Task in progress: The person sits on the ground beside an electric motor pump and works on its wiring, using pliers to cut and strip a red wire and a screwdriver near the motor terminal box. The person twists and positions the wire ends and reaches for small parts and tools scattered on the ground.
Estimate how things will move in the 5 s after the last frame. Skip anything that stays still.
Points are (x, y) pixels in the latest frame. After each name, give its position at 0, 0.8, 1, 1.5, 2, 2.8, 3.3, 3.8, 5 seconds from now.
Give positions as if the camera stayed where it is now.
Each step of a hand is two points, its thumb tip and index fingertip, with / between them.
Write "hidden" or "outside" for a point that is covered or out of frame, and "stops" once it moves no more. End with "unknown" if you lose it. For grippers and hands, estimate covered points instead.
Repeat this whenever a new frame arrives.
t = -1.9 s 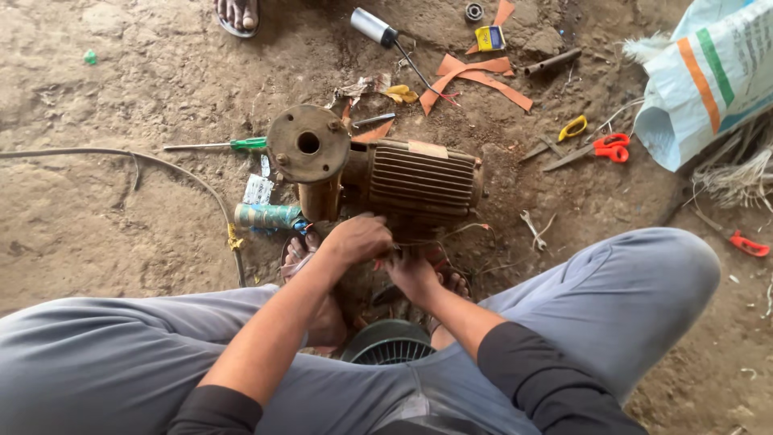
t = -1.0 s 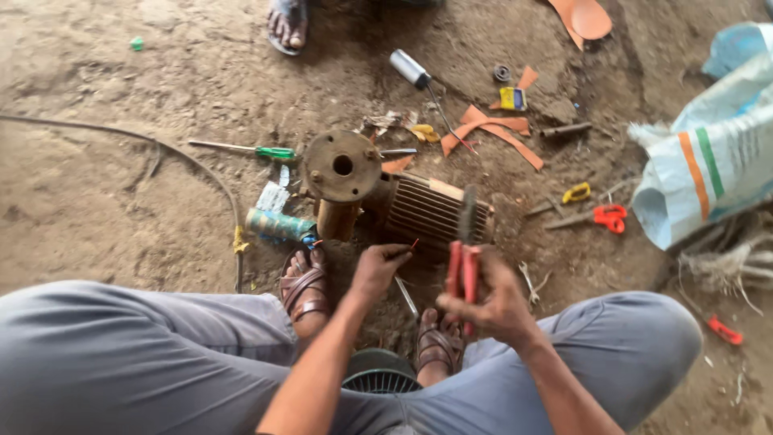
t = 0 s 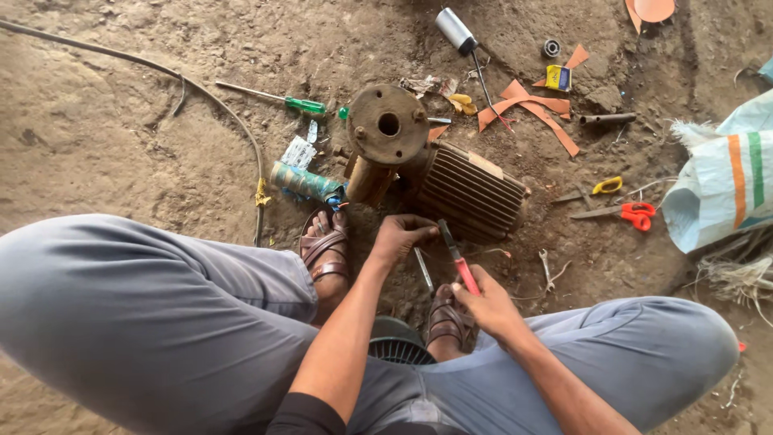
red-handled pliers: (459, 260) (453, 258) (452, 259) (448, 264) (446, 250) (455, 247) (449, 274) (429, 279) (445, 281)
left hand: (434, 228)/(435, 223) (431, 236)/(429, 229) (430, 237)/(430, 229) (428, 244)/(425, 236) (425, 233)/(422, 227) (432, 237)/(425, 229) (427, 253)/(419, 247) (397, 261)/(412, 243) (423, 242)/(420, 230)
right hand: (455, 286)/(461, 285) (449, 280)/(457, 275) (449, 282)/(457, 277) (446, 286)/(456, 283) (445, 269)/(456, 267) (455, 267)/(461, 254) (444, 284)/(440, 282) (423, 281)/(419, 278) (427, 286)/(429, 283)

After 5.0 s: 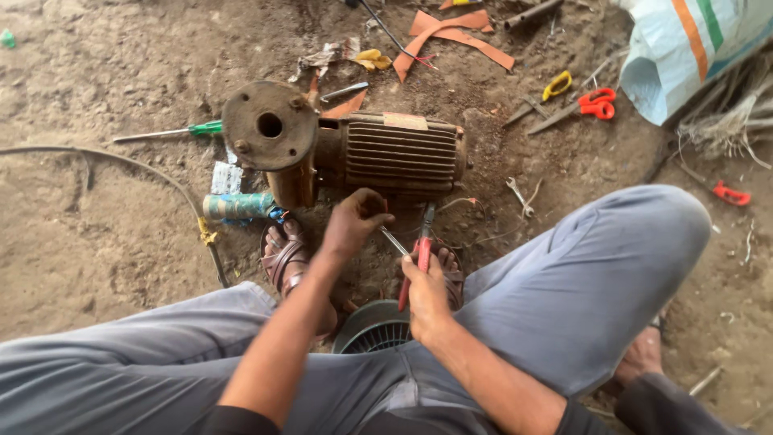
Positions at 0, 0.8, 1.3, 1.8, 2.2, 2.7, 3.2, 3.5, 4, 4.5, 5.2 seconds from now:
red-handled pliers: (423, 248) (402, 250) (398, 252) (414, 248) (409, 239) (410, 241) (418, 239) (490, 175) (649, 43) (448, 219) (421, 233)
left hand: (388, 218)/(383, 207) (386, 222)/(385, 215) (381, 228)/(380, 218) (386, 223)/(387, 212) (387, 223)/(382, 213) (387, 229)/(381, 222) (397, 224)/(373, 221) (393, 226)/(381, 212) (381, 214)/(377, 211) (385, 208)/(382, 201) (391, 217)/(389, 211)
right hand: (407, 259)/(408, 255) (391, 277)/(396, 270) (391, 272)/(393, 273) (406, 258)/(407, 258) (405, 256)/(413, 251) (410, 258)/(408, 255) (415, 254)/(415, 252) (497, 190)/(497, 192) (634, 71)/(646, 67) (447, 249)/(453, 244) (424, 258)/(426, 240)

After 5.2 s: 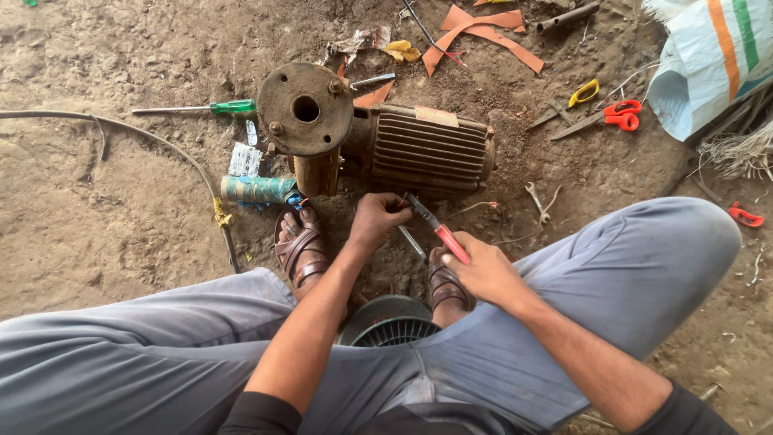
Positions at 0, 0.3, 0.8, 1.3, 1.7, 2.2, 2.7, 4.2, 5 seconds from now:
red-handled pliers: (442, 231) (439, 231) (443, 229) (442, 227) (439, 229) (442, 229) (508, 190) (506, 178) (506, 178)
red motor wires: (405, 208) (405, 207) (405, 205) (408, 207) (409, 215) (410, 212) (398, 192) (403, 190) (396, 201)
left hand: (410, 212)/(408, 206) (416, 226)/(412, 214) (409, 212)/(409, 207) (416, 216)/(414, 209) (420, 225)/(416, 216) (420, 217)/(412, 215) (403, 203)/(398, 205) (405, 202)/(409, 188) (399, 212)/(394, 203)
right hand: (444, 256)/(446, 238) (445, 256)/(443, 253) (443, 256)/(444, 250) (444, 255)/(446, 249) (441, 255)/(438, 252) (444, 260)/(441, 253) (494, 209)/(495, 191) (411, 195)/(419, 189) (409, 200)/(408, 187)

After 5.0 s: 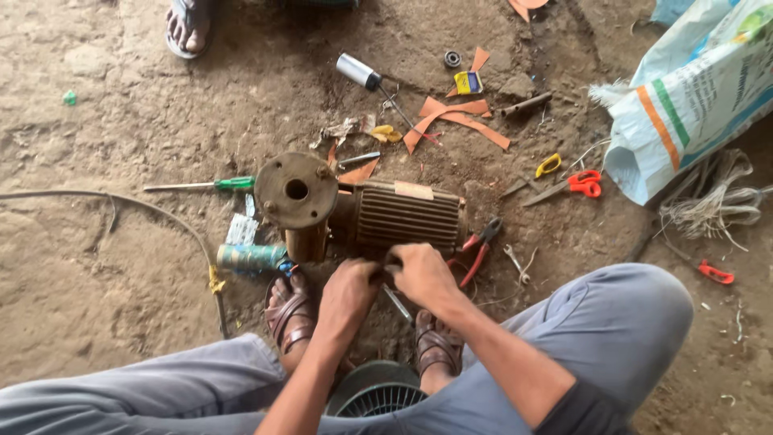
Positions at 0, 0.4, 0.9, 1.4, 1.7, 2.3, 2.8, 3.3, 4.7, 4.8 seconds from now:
silver cylindrical capacitor with red leads: (359, 71) (359, 71) (356, 65) (480, 128) (497, 347) (409, 368) (358, 380) hidden hidden hidden
left hand: (381, 280)/(376, 272) (388, 335)/(374, 327) (444, 323)/(438, 319) (525, 314)/(496, 276) (539, 339)/(482, 250) (433, 333)/(446, 323) (456, 354)/(463, 354) (475, 378)/(479, 371) (259, 293)/(280, 284) (292, 282)/(311, 286)
right hand: (391, 269)/(389, 256) (455, 129)/(459, 115) (430, 118)/(440, 112) (470, 20)/(479, 17) (550, 239)/(551, 235) (455, 316)/(453, 300) (443, 360)/(436, 343) (535, 329)/(535, 301) (395, 302)/(389, 290) (389, 289)/(393, 260)

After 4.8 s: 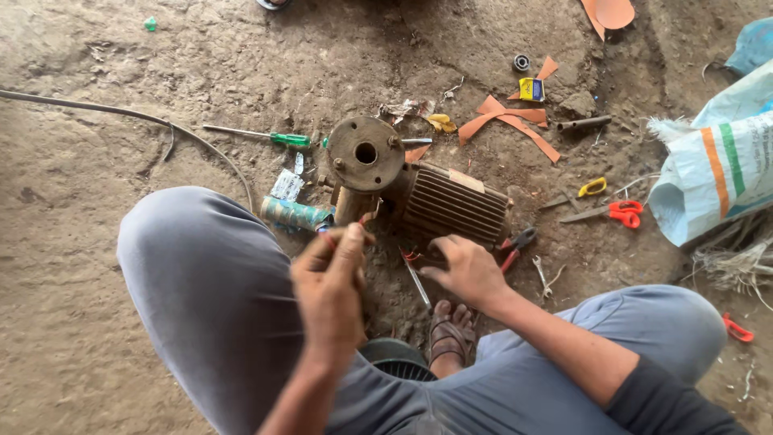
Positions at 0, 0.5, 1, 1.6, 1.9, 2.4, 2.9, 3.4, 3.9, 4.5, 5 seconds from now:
left hand: (354, 236)/(370, 245) (417, 273)/(415, 276) (412, 266)/(415, 268) (404, 272)/(404, 270) (413, 260)/(419, 270) (410, 283)/(411, 283) (412, 281)/(412, 283) (412, 279)/(413, 278) (421, 271)/(427, 278) (426, 275)/(429, 278) (420, 277)/(417, 282)
right hand: (424, 271)/(433, 244) (427, 267)/(425, 264) (420, 271)/(416, 272) (434, 254)/(429, 252) (423, 259)/(419, 257) (420, 276)/(418, 273) (419, 281)/(418, 272) (437, 260)/(439, 251) (426, 275)/(429, 263) (570, 159)/(582, 178) (430, 287)/(418, 271)

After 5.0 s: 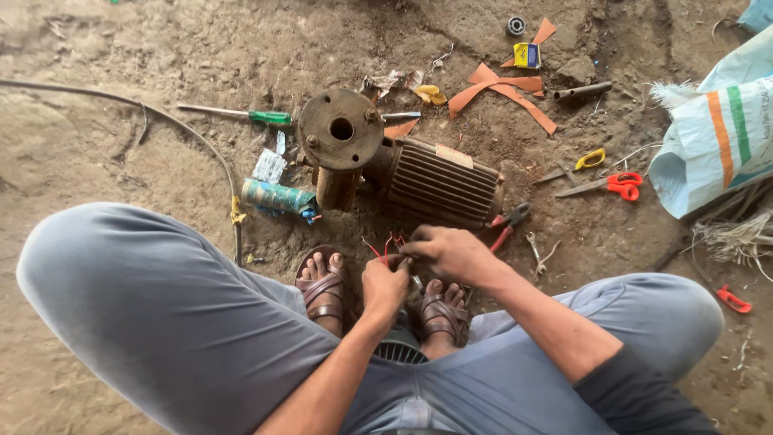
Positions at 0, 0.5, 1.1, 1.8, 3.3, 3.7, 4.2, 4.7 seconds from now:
left hand: (409, 257)/(407, 262) (389, 253)/(375, 245) (399, 245)/(395, 239) (399, 240)/(398, 233) (417, 242)/(411, 227) (353, 240)/(379, 251) (401, 239)/(412, 255) (408, 241)/(415, 242)
right hand: (418, 267)/(406, 251) (420, 230)/(415, 217) (402, 245)/(403, 236) (410, 221)/(402, 213) (428, 233)/(428, 229) (424, 248)/(420, 241) (420, 239)/(417, 229) (421, 239)/(417, 231)

